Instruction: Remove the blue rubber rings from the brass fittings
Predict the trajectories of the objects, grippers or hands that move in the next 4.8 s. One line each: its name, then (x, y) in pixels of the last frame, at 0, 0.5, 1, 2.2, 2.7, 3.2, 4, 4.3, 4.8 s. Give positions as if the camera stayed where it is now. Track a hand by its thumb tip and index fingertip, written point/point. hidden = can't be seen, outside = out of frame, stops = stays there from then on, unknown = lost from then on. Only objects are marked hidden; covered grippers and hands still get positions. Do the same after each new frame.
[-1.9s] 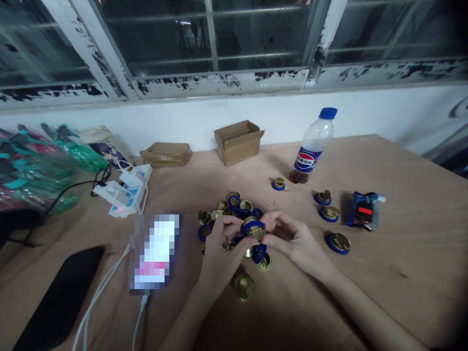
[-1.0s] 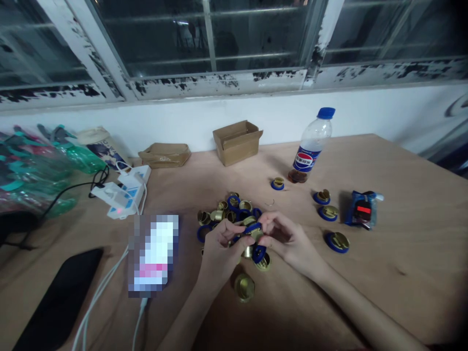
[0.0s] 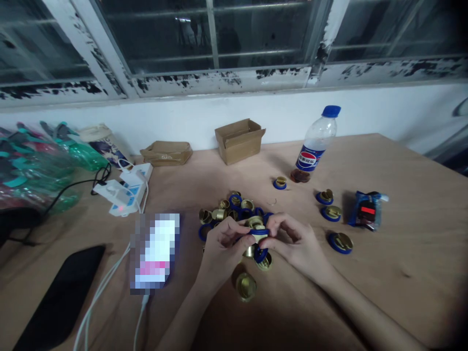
brass fitting: (257, 229) (259, 228) (255, 233) (247, 232) (251, 234) (259, 239) stops
blue rubber ring: (259, 233) (264, 237) (261, 241) (268, 222) stops
left hand: (255, 237)/(248, 237) (256, 238)/(249, 239) (257, 235)/(255, 217) (254, 237)/(250, 216) (250, 239)/(256, 216) (254, 245)/(264, 221) (251, 246)/(267, 226) (253, 243)/(264, 227) (258, 246)/(267, 227)
right hand: (259, 243)/(269, 235) (264, 240)/(272, 241) (266, 244)/(263, 240) (281, 224)/(270, 217) (267, 244)/(256, 242) (275, 255)/(272, 254) (271, 257)/(274, 260) (266, 252)/(269, 254) (262, 251)/(269, 253)

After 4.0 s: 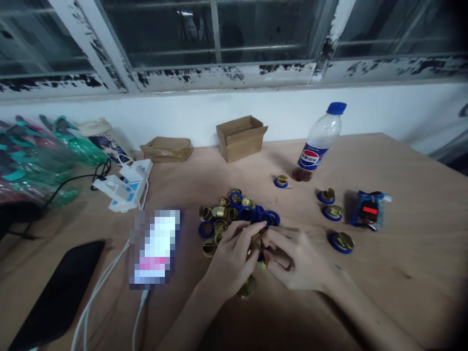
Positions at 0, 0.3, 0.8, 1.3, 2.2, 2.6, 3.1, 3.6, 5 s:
brass fitting: (257, 240) (258, 237) (258, 239) (258, 237) (247, 227) (256, 236) hidden hidden hidden
brass fitting: (334, 211) (334, 211) (334, 211) (334, 211) (334, 211) (334, 211) (285, 206) (262, 230) (262, 234)
blue rubber ring: (333, 214) (333, 214) (333, 214) (333, 214) (333, 214) (333, 214) (281, 207) (260, 224) (259, 229)
left hand: (251, 244)/(268, 224) (254, 241)/(265, 225) (258, 244)/(268, 225) (258, 242)/(265, 224) (258, 233)/(250, 220) (260, 240)/(258, 216) (255, 233)/(257, 218) (263, 242)/(262, 226) (263, 244)/(261, 229)
right hand: (271, 256)/(275, 258) (266, 251)/(270, 252) (262, 249)/(269, 251) (260, 249)/(273, 249) (313, 197)/(307, 193) (338, 204)/(340, 208) (296, 208)/(296, 212) (269, 242)/(269, 235) (273, 241)/(269, 229)

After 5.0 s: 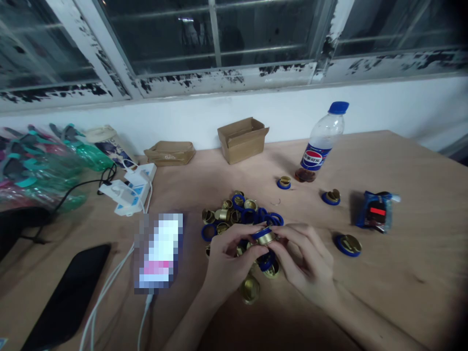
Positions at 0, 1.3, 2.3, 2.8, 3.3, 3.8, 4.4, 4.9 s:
left hand: (266, 247)/(264, 232) (260, 238)/(254, 228) (256, 237)/(256, 232) (256, 238)/(257, 242) (259, 237)/(256, 228) (259, 238)/(257, 232) (257, 240)/(256, 236) (256, 242)/(256, 237)
right hand: (276, 244)/(272, 232) (271, 236)/(271, 228) (269, 236)/(273, 228) (271, 235)/(274, 235) (273, 235)/(276, 235) (273, 234)/(276, 234) (273, 237)/(272, 236) (271, 238)/(271, 241)

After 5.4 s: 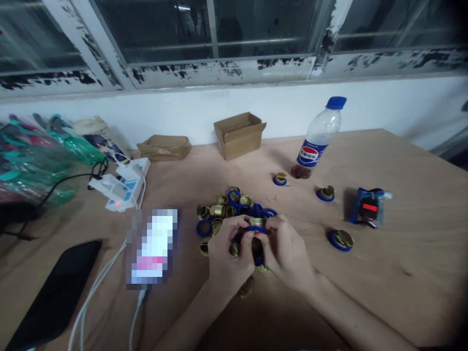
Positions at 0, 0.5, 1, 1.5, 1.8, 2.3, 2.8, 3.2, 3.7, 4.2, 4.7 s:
brass fitting: (257, 223) (258, 224) (261, 225) (259, 223) (257, 223) (260, 222) (257, 235) (257, 233) (235, 222) (238, 223) (247, 230)
blue rubber ring: (256, 229) (259, 229) (262, 231) (261, 230) (259, 228) (264, 230) (259, 246) (258, 243) (265, 248) (271, 208) (306, 198)
left hand: (248, 233)/(248, 228) (252, 234)/(251, 230) (256, 234)/(254, 232) (256, 232)/(251, 231) (255, 230)/(250, 230) (257, 226)/(250, 230) (258, 228)/(266, 226) (257, 226)/(267, 226) (232, 213)/(241, 210) (251, 229)/(240, 206) (247, 231)/(246, 210)
right hand: (263, 232)/(263, 233) (269, 230)/(268, 229) (271, 232)/(270, 231) (269, 233)/(268, 232) (267, 233)/(267, 233) (268, 234)/(266, 229) (267, 243)/(261, 244) (269, 241)/(264, 244) (275, 235)/(272, 236) (273, 213)/(278, 206) (262, 243)/(254, 241)

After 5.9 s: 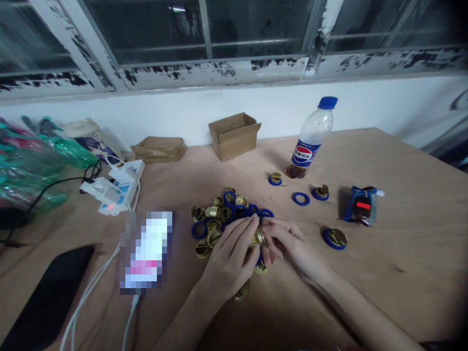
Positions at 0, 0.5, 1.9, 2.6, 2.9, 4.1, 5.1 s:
brass fitting: (257, 237) (258, 238) (222, 222) hidden hidden hidden hidden
blue rubber ring: (301, 198) (301, 198) (301, 199) (279, 195) stops
brass fitting: (336, 236) (336, 236) (336, 236) (336, 236) (331, 236) (267, 333) (264, 333)
blue rubber ring: (334, 241) (334, 241) (334, 241) (334, 241) (327, 237) (266, 321) (264, 323)
left hand: (253, 244)/(262, 223) (248, 242)/(261, 225) (228, 221)/(224, 222) (227, 221)/(230, 216) (237, 227)/(242, 224) (277, 338)/(280, 317) (270, 330)/(276, 313)
right hand: (260, 227)/(269, 246) (261, 228)/(266, 246) (300, 204)/(297, 198) (329, 219)/(333, 217) (339, 242)/(333, 240) (289, 334)/(287, 329) (292, 335)/(280, 330)

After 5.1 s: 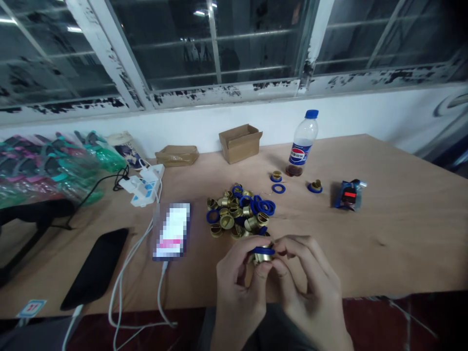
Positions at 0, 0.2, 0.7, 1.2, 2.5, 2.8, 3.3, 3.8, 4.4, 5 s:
brass fitting: (263, 255) (262, 248) (265, 247) (259, 243) (259, 238) (263, 237) (260, 236) (259, 239) (266, 243) (263, 240)
left hand: (267, 257)/(271, 246) (269, 251)/(268, 237) (266, 252)/(254, 240) (257, 249)/(251, 238) (259, 243)/(249, 242) (264, 248)/(256, 241) (257, 244)/(251, 240) (257, 249)/(253, 245) (269, 261)/(258, 250) (265, 250)/(261, 240)
right hand: (282, 260)/(273, 251) (279, 254)/(275, 246) (277, 253)/(277, 250) (270, 250)/(268, 248) (268, 245)/(270, 248) (274, 244)/(274, 247) (267, 245)/(270, 246) (271, 249)/(271, 244) (276, 249)/(276, 248) (275, 248)/(275, 244)

